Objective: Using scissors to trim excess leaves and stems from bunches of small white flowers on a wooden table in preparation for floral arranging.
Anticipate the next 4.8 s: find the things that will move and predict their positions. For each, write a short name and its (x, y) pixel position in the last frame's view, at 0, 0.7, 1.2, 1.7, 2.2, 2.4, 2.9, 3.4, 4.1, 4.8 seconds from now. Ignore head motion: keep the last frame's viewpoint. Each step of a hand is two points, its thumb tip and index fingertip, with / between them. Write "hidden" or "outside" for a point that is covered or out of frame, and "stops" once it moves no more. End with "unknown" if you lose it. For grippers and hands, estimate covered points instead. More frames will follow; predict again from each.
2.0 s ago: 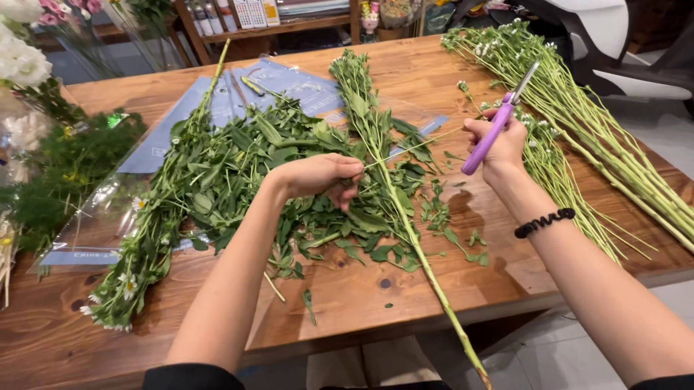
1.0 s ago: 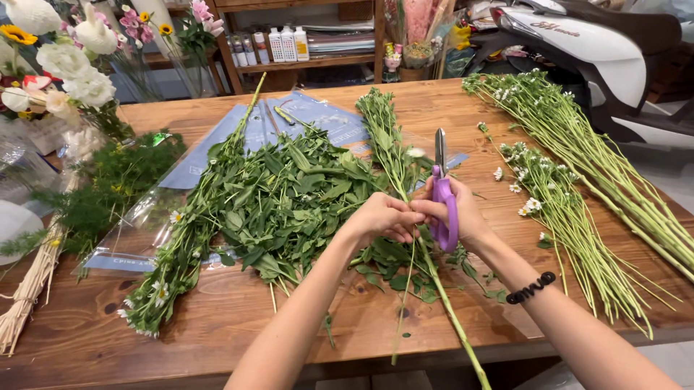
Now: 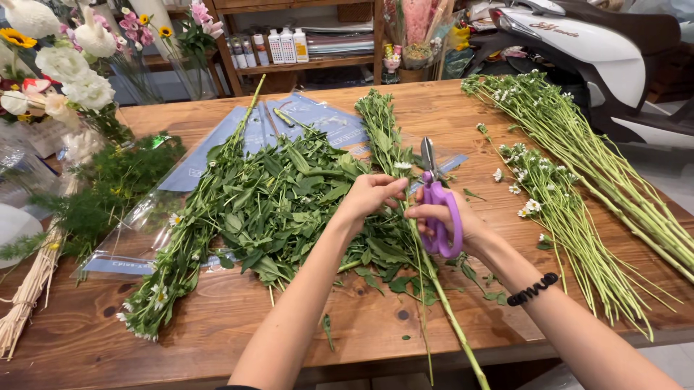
purple-handled scissors: (437, 204) (437, 199) (436, 202) (440, 201) (440, 202) (438, 200) (456, 181) (579, 185) (596, 217) (416, 214)
thin white-flowered sprig: (418, 249) (419, 250) (413, 252) (415, 252) (419, 259) (423, 260) (420, 230) (508, 194) (528, 226) hidden
left hand: (408, 181)/(406, 186) (399, 178)/(397, 189) (409, 196)/(405, 201) (371, 178)/(372, 182) (409, 191)/(405, 193) (405, 193)/(398, 199) (435, 214)/(431, 222) (524, 170)/(514, 178) (550, 183)/(542, 181) (382, 190)/(380, 187)
right hand: (407, 215)/(414, 200) (408, 208)/(418, 194) (410, 210)/(419, 197) (413, 208)/(420, 197) (411, 209)/(419, 196) (410, 208)/(418, 196) (425, 180)/(439, 172) (546, 174)/(558, 174) (560, 212)/(575, 209) (399, 227)/(419, 210)

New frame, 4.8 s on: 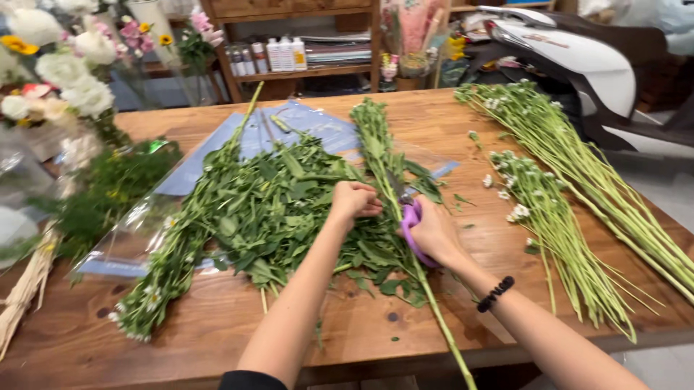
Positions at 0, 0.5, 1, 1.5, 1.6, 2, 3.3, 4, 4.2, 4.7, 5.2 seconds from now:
purple-handled scissors: (410, 220) (452, 207) (456, 221) (449, 231) (447, 231) (445, 231) (476, 183) (471, 185) (461, 207) (455, 196) (446, 210)
thick leafy flower stalk: (403, 227) (419, 218) (401, 222) (403, 225) (401, 224) (416, 209) (416, 209) (416, 209) (416, 209) (437, 198) (360, 165)
thin leafy side shoot: hidden hidden hidden hidden (382, 178) (376, 152) (426, 196) (362, 216) hidden hidden hidden
left hand: (377, 196)/(376, 193) (409, 179)/(400, 184) (396, 202)/(377, 187) (402, 202)/(397, 203) (401, 201)/(397, 201) (394, 178)/(388, 175) (363, 266)/(365, 258) (347, 237)/(350, 233) (333, 198)/(321, 182) (454, 222)/(441, 237) (361, 149)/(363, 155)
right hand: (394, 233)/(413, 216) (428, 222)/(440, 202) (462, 235)/(453, 221) (458, 247)/(443, 223) (458, 247)/(443, 223) (446, 248)/(440, 237) (449, 167)/(467, 168) (445, 175)/(461, 176) (427, 214)/(452, 209) (423, 206)/(442, 195) (423, 181)/(418, 205)

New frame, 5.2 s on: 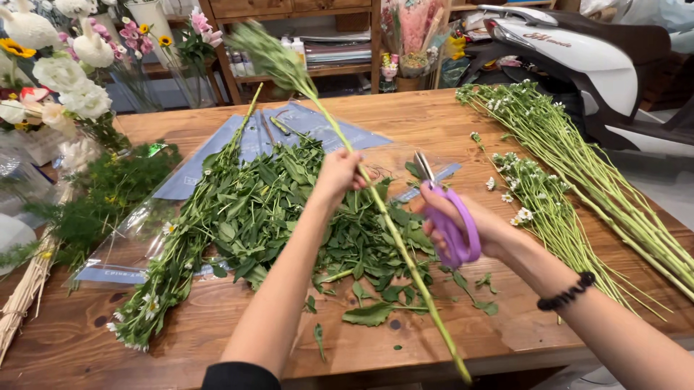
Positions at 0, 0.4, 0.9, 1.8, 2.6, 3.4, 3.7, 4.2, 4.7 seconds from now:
purple-handled scissors: (447, 214) (409, 263) (403, 256) (430, 242) (460, 204) (471, 242) (465, 253) (476, 242) (486, 241)
thick leafy flower stalk: (358, 171) (310, 141) (311, 143) (303, 137) (429, 200) (433, 232) (430, 260) (446, 278) (467, 260)
left hand: (360, 151)/(362, 158) (314, 130)/(318, 135) (318, 137)/(322, 144) (339, 151)/(341, 155) (430, 197)/(418, 183) (437, 216)/(430, 226) (433, 228)/(421, 244) (422, 218)/(424, 240) (445, 285)/(444, 283)
right hand: (423, 185)/(419, 209) (396, 213)/(385, 278) (394, 204)/(375, 267) (402, 240)/(420, 246) (441, 214)/(447, 198) (443, 260)/(456, 236) (438, 270)/(451, 244) (445, 255)/(457, 238) (452, 253)/(467, 230)

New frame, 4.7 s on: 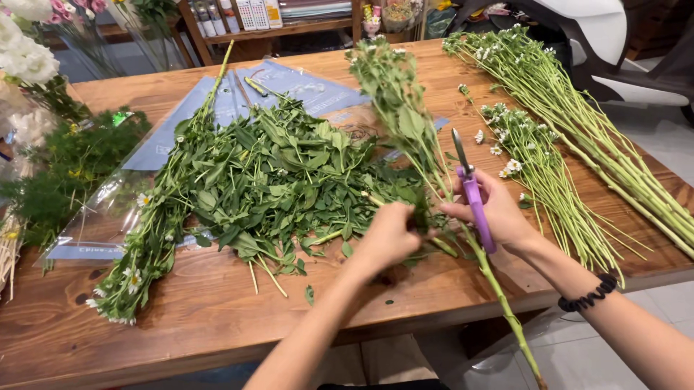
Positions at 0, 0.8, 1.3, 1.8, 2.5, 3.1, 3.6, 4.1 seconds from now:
purple-handled scissors: (472, 195) (471, 253) (458, 224) (442, 191) (426, 197) (440, 199) (447, 209) (446, 181)
thick leafy flower stalk: (450, 200) (429, 227) (430, 215) (411, 197) (399, 202) (384, 199) (391, 200) (390, 203)
thin white-flowered sprig: hidden hidden hidden hidden hidden (323, 135) (340, 134) (344, 135)
left hand: (432, 242)/(431, 240) (414, 205)/(399, 176) (419, 198)/(405, 207) (343, 171)/(327, 149) (373, 177)/(371, 192) (372, 176)/(374, 181) (382, 172)/(382, 179) (376, 153)/(373, 169)
right hand: (437, 210)/(453, 186) (446, 270)/(455, 247) (427, 230)/(439, 210) (407, 204)/(420, 190) (397, 210)/(409, 194) (439, 216)/(437, 202) (457, 218)/(435, 202) (422, 186)/(419, 174)

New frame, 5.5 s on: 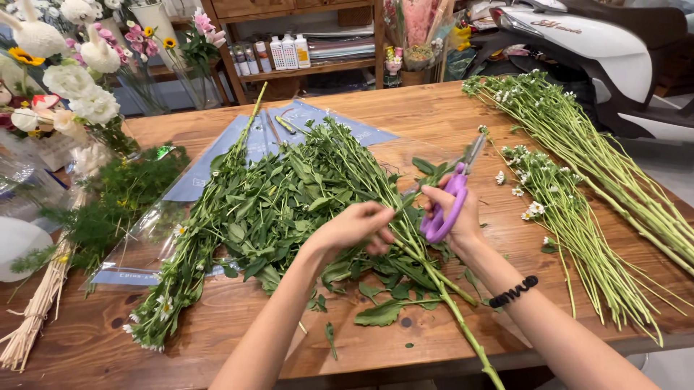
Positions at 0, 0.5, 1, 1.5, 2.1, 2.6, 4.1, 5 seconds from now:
purple-handled scissors: (452, 195) (473, 180) (548, 181) (433, 202) (445, 209) stops
thin white-flowered sprig: (407, 204) (424, 185) (512, 205) (395, 255) (390, 248) (393, 260) (400, 280) (394, 276)
left hand: (395, 209)/(393, 220) (404, 201)/(395, 217) (296, 198)/(299, 200) (405, 195)/(402, 196) (411, 203)/(410, 195) (416, 201)/(410, 193) (411, 217)/(412, 214) (400, 208)/(399, 193)
right hand: (423, 187)/(439, 184) (447, 174)/(465, 170) (523, 166)/(541, 166) (405, 203)/(415, 194) (418, 200)/(429, 196) (428, 203)/(437, 198) (418, 208)/(426, 203) (419, 211)/(429, 203)

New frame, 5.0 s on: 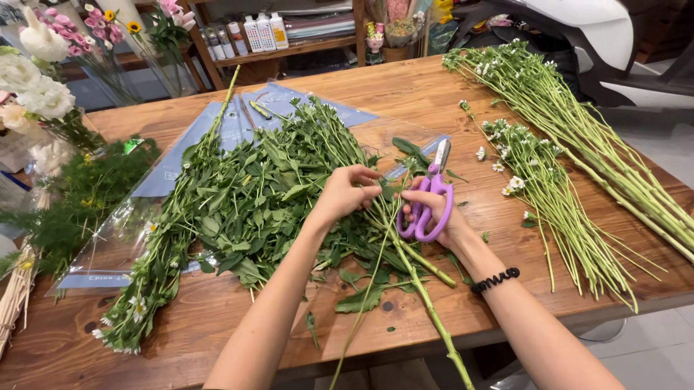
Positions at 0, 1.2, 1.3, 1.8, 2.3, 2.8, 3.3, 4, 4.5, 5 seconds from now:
thin white-flowered sprig: (380, 260) (384, 258) (387, 259) (389, 262) (389, 261) (391, 260) (401, 260) (401, 255) (404, 253) (417, 253)
left hand: (382, 191)/(380, 176) (395, 186)/(391, 193) (381, 176)/(376, 185) (423, 185)/(411, 177) (404, 174)/(412, 170) (409, 186)/(405, 181) (404, 181)/(406, 183) (410, 190)/(403, 189) (400, 186)/(396, 187) (403, 196)/(398, 201)
right hand: (401, 193)/(412, 184) (406, 191)/(415, 182) (406, 190)/(417, 182) (405, 193)/(416, 186) (406, 191)/(417, 182) (407, 192)/(417, 182) (409, 190)/(420, 181) (426, 165)/(422, 180) (405, 190)/(415, 179) (417, 183)/(427, 176)

